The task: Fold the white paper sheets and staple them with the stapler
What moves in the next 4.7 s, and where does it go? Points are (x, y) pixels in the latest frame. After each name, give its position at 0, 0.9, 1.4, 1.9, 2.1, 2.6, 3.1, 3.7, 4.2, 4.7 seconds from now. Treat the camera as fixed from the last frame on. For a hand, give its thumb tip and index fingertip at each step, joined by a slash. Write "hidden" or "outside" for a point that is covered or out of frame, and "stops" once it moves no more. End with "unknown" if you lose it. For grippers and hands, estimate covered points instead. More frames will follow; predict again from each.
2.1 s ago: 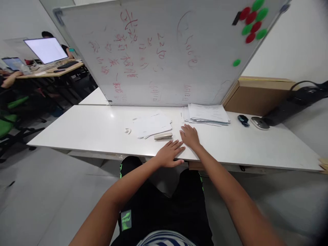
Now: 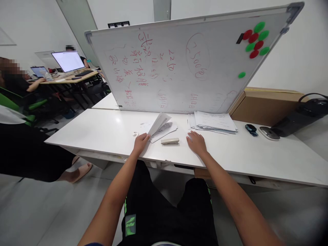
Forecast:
plain white paper sheets: (159, 125) (160, 128) (159, 129) (158, 127) (158, 128) (156, 128) (157, 131) (175, 123) (195, 135) (199, 136)
left hand: (149, 136)/(149, 138) (150, 137)/(149, 141) (152, 139)/(151, 141) (150, 135)/(146, 142) (150, 135)/(146, 142) (149, 136)/(144, 142) (155, 140)/(152, 138) (150, 135)/(148, 131) (159, 137)/(157, 129) (184, 127)/(175, 119)
right hand: (188, 138)/(188, 134) (188, 137)/(187, 134) (175, 129)/(175, 126) (174, 133)/(175, 129) (173, 134)/(174, 133) (171, 127)/(172, 128) (173, 121)/(170, 126) (192, 125)/(193, 123) (206, 143)/(205, 142) (213, 143)/(210, 140)

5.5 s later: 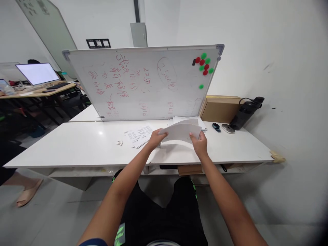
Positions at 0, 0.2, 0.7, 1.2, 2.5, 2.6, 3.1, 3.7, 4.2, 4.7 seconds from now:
plain white paper sheets: (180, 132) (178, 143) (178, 142) (182, 151) (175, 157) (176, 157) (175, 156) (175, 157) stops
left hand: (168, 134)/(167, 134) (168, 137)/(168, 137) (171, 136)/(170, 136) (159, 135)/(159, 141) (161, 139)/(159, 143) (161, 139)/(159, 142) (163, 137)/(160, 138) stops
right hand: (191, 135)/(193, 132) (190, 138)/(194, 135) (187, 140)/(188, 139) (191, 153)/(191, 152) (185, 162)/(183, 161) stops

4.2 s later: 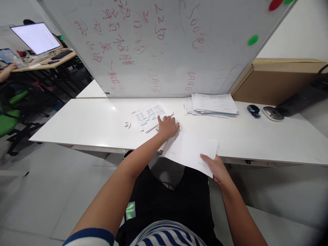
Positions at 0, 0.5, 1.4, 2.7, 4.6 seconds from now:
plain white paper sheets: (191, 151) (191, 149) (188, 153) (191, 150) (241, 118)
left hand: (178, 123)/(175, 121) (178, 123)/(175, 121) (178, 123)/(174, 120) (178, 124)/(174, 120) (181, 145)/(176, 146)
right hand: (200, 155)/(201, 152) (200, 153)/(201, 151) (199, 160)/(197, 158) (210, 158)/(209, 159) (258, 130)/(257, 134)

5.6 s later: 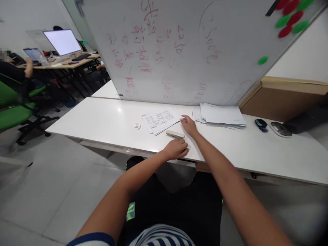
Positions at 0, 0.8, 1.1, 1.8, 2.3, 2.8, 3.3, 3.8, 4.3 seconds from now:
paper sheets with handwriting and printed picture: (161, 120) (162, 118) (162, 119) (162, 120) (162, 120) (162, 121) (160, 121) (160, 121) (167, 111)
left hand: (189, 150)/(184, 151) (155, 131)/(152, 126) (154, 130)/(152, 127) (149, 131)/(151, 131) (148, 130)/(149, 130) (149, 131)/(150, 132) (153, 133)/(153, 133) (153, 133)/(153, 132) (157, 134)/(156, 128)

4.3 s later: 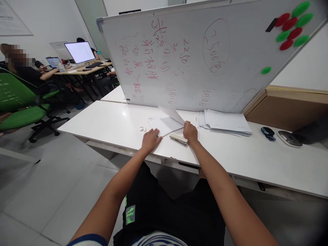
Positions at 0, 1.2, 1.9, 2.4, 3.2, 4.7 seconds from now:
paper sheets with handwriting and printed picture: (172, 115) (165, 123) (182, 113) (215, 137) (205, 153) (172, 129)
left hand: (161, 137)/(160, 132) (158, 135)/(160, 135) (160, 136)/(160, 132) (165, 140)/(168, 134) (181, 152)/(183, 154) (160, 134)/(158, 130)
right hand: (185, 125)/(185, 124) (176, 132)/(174, 124) (195, 123)/(193, 119) (226, 142)/(222, 141) (223, 158)/(223, 154) (181, 137)/(185, 131)

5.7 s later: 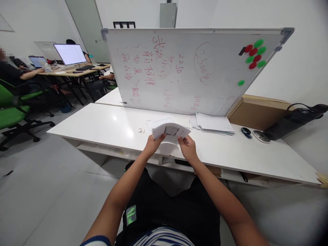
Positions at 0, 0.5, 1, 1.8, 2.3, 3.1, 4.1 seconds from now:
paper sheets with handwriting and printed picture: (171, 132) (173, 133) (173, 134) (180, 133) (168, 132) (203, 166) (195, 161)
left hand: (166, 134)/(165, 132) (169, 134)/(168, 134) (169, 138)/(168, 137) (174, 139)/(174, 138) (171, 137)/(170, 134) (176, 132)/(176, 132) (180, 134)/(181, 134)
right hand: (179, 136)/(177, 133) (181, 136)/(179, 134) (180, 139)/(178, 138) (181, 141)/(178, 139) (183, 155)/(182, 148) (215, 174)/(211, 172) (207, 169)/(202, 168)

